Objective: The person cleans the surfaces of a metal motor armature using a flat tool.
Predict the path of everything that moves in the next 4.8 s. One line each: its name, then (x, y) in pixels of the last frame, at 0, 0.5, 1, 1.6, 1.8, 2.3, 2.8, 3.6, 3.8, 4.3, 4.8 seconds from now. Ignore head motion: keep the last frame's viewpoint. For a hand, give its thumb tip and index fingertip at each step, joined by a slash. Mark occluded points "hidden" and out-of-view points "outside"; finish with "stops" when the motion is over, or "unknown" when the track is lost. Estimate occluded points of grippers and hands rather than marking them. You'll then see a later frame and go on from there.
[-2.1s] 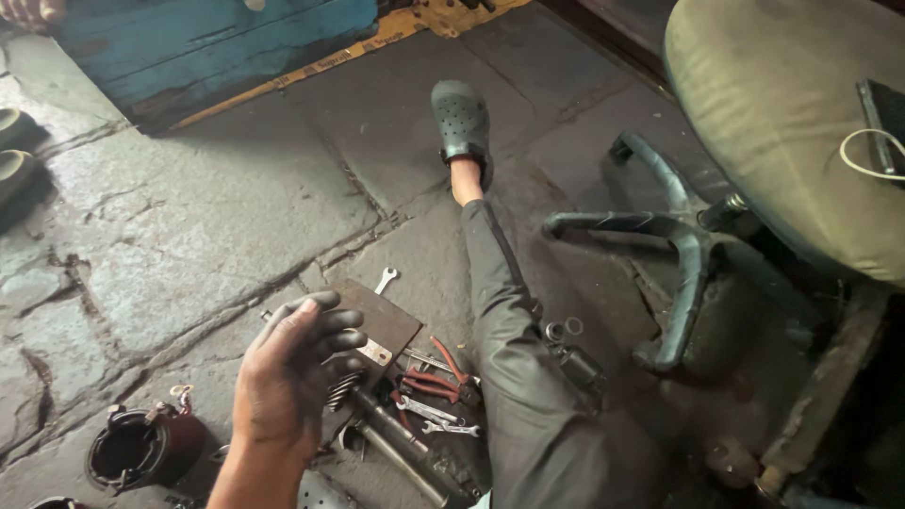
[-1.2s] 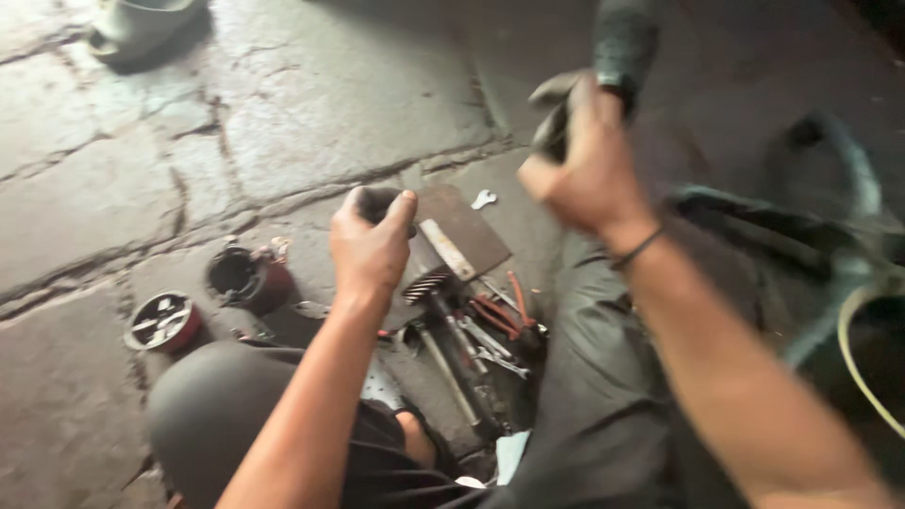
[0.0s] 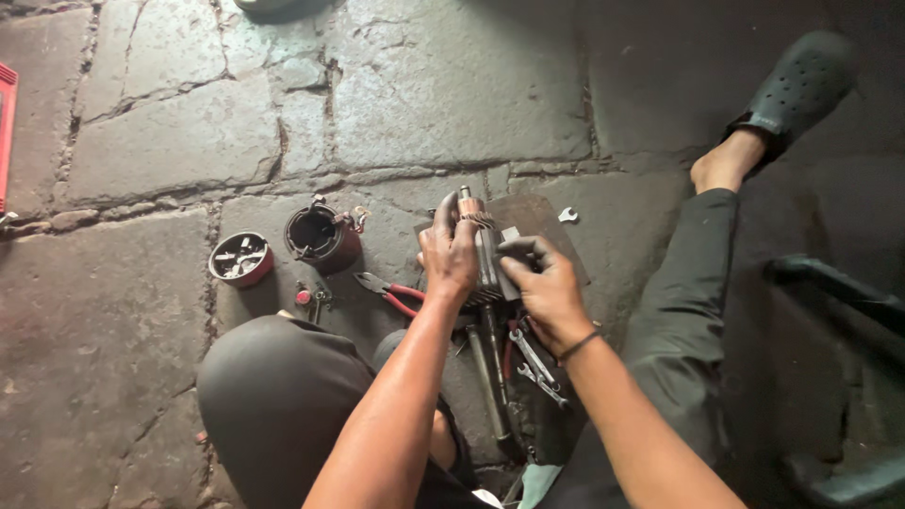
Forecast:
metal motor armature: (481, 257) (480, 241) (480, 239) (487, 241) (488, 236) (486, 240) (484, 237) (485, 240) (486, 242) stops
small dark piece of sandpaper: (515, 259) (507, 276) (514, 252) (511, 219) (510, 271) (521, 254) (520, 232) (526, 268) (517, 225) (522, 233) (522, 255)
left hand: (469, 213)/(451, 196) (445, 204)/(447, 198) (457, 199)/(462, 192) (456, 204)/(472, 194) (459, 208)/(470, 195) (461, 207)/(470, 195) (462, 205)/(468, 192) (464, 204)/(469, 195) (465, 205)/(467, 195) (466, 210)/(469, 200) (466, 209)/(474, 199)
right hand: (504, 258)/(504, 246) (493, 267)/(507, 272) (495, 245)/(514, 244) (497, 224)/(514, 225) (498, 259)/(517, 258) (498, 250)/(517, 254) (499, 234)/(518, 238) (505, 258)/(519, 262) (500, 229)/(517, 238) (499, 234)/(512, 241) (503, 255)/(515, 257)

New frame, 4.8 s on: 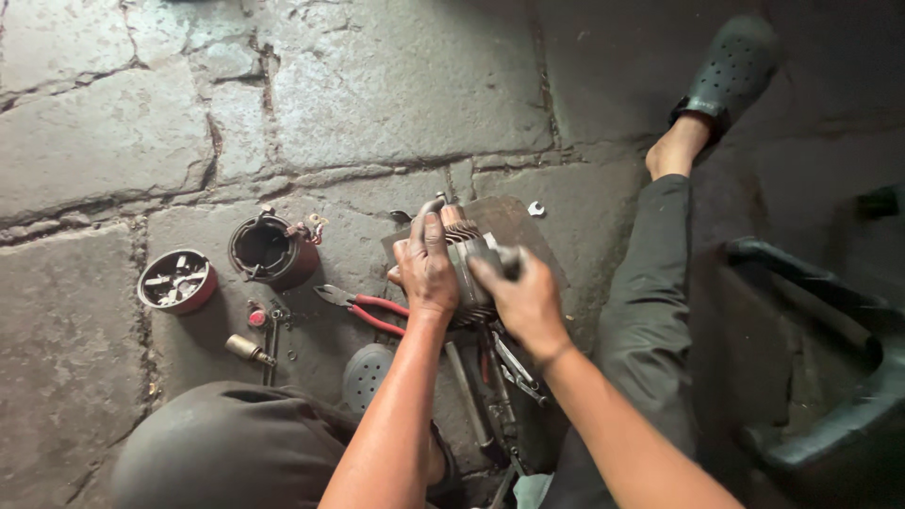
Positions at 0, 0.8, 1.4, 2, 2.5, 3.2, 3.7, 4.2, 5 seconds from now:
metal motor armature: (468, 271) (474, 268) (466, 269) (474, 266) (474, 265) (474, 280) (470, 260) (459, 254) (461, 249)
small dark piece of sandpaper: (496, 262) (535, 306) (499, 262) (501, 254) (553, 324) (558, 335) (548, 290) (506, 252) (510, 232)
left hand: (431, 216)/(436, 200) (448, 217)/(435, 201) (443, 218)/(430, 201) (450, 219)/(437, 202) (447, 211)/(435, 199) (437, 282)/(407, 227) (472, 309)/(420, 256) (471, 303)/(415, 262) (477, 297)/(420, 260)
right hand: (475, 264)/(488, 264) (529, 292)/(533, 288) (479, 255)/(501, 264) (482, 247)/(504, 254) (548, 309)/(550, 311) (536, 326)/(559, 320) (539, 262)/(545, 257) (482, 240)/(501, 239) (492, 224)/(507, 226)

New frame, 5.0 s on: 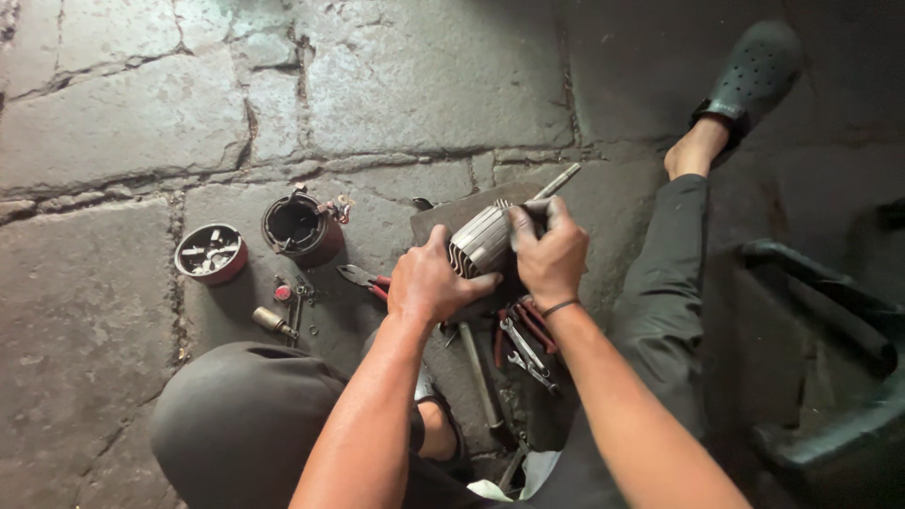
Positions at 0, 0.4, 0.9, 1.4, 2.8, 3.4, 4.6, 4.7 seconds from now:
flat metal blade: (517, 240) (517, 240) (517, 240) (517, 219) (531, 210) (558, 190) (507, 196) (520, 187)
small dark piece of sandpaper: (530, 219) (557, 250) (532, 230) hidden hidden (533, 248) hidden hidden
left hand: (495, 283)/(441, 247) (490, 263)/(430, 250) (495, 259)/(432, 259) (496, 259)/(434, 261) (495, 259)/(435, 259) (506, 266)/(443, 248) (501, 276)/(456, 236) (500, 277)/(456, 236)
right hand: (513, 214)/(527, 218) (549, 245)/(559, 233) (526, 244)/(534, 220) (529, 225)/(546, 207) (519, 226)/(532, 226) (587, 194)/(584, 168) (505, 208)/(514, 206) (508, 204)/(519, 207)

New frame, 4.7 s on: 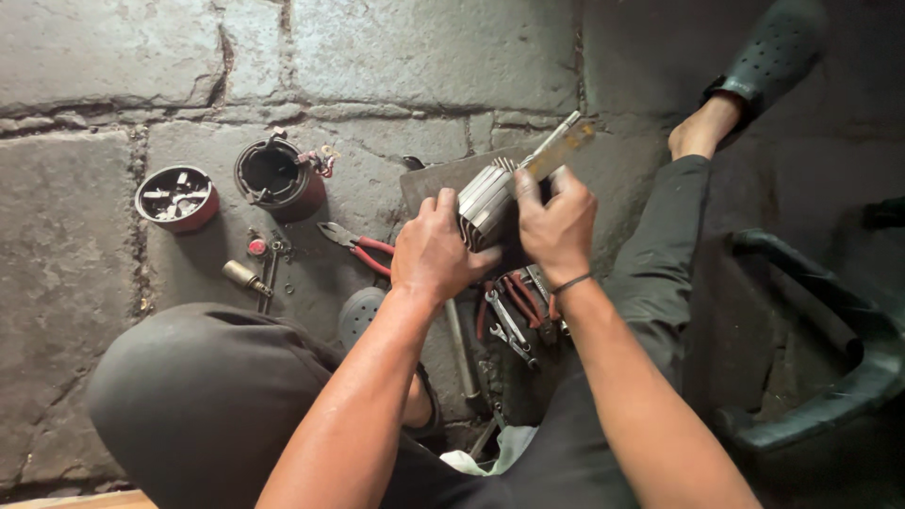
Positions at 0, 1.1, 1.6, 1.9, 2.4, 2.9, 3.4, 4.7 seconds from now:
flat metal blade: (554, 153) (549, 162) (566, 170) (539, 193) (540, 188) (542, 186) (545, 179) (539, 173)
right hand: (513, 175)/(523, 179) (507, 186)/(517, 189) (526, 188)/(536, 197) (510, 207)/(519, 204) (514, 200)/(520, 202) (516, 199)/(528, 208) (513, 195)/(524, 195) (514, 188)/(524, 189)

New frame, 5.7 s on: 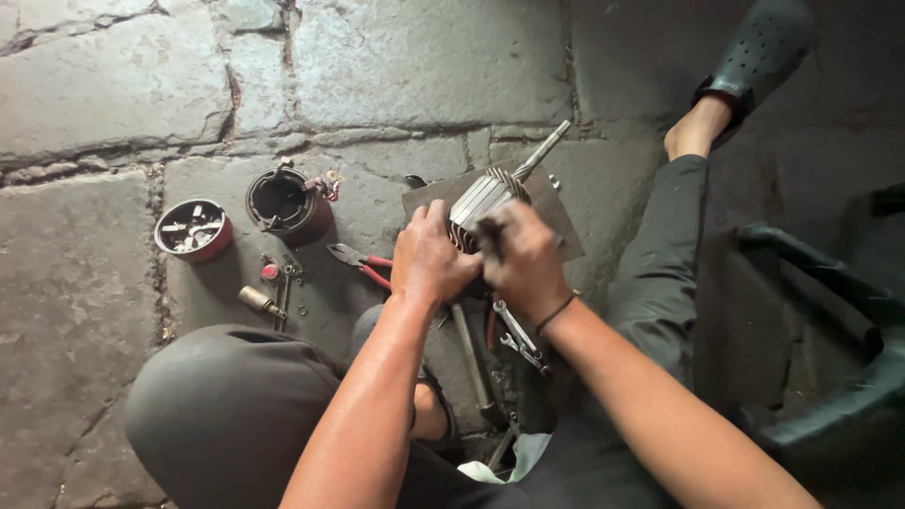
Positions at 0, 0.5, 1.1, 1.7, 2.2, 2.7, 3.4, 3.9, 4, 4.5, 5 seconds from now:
flat metal blade: (491, 226) (492, 226) (493, 218) (561, 197) (548, 168) (530, 173) (506, 198) (511, 186) (514, 184) (497, 195) (580, 225)
right hand: (492, 222)/(501, 212) (494, 215)/(498, 209) (492, 212)/(504, 205) (527, 192)/(530, 190) (521, 188)/(528, 186) (507, 196)/(518, 200) (497, 202)/(508, 201) (497, 199)/(513, 204) (495, 206)/(508, 204) (487, 210)/(501, 204) (554, 239)/(560, 234)

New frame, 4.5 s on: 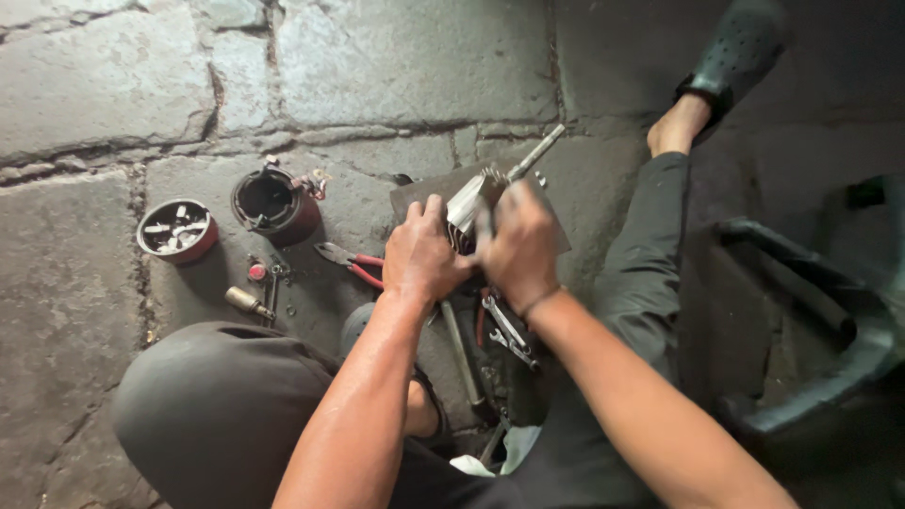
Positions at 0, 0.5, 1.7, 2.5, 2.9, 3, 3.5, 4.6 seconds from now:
flat metal blade: (491, 194) (573, 222) (558, 244) (507, 189) (511, 178) (490, 197) (497, 199) (489, 197)
right hand: (481, 208)/(495, 202) (548, 237)/(553, 231) (535, 246)/(528, 256) (491, 196)/(499, 199) (486, 199)/(497, 203) (482, 207)/(493, 211) (485, 206)/(493, 206) (487, 197)/(496, 191)

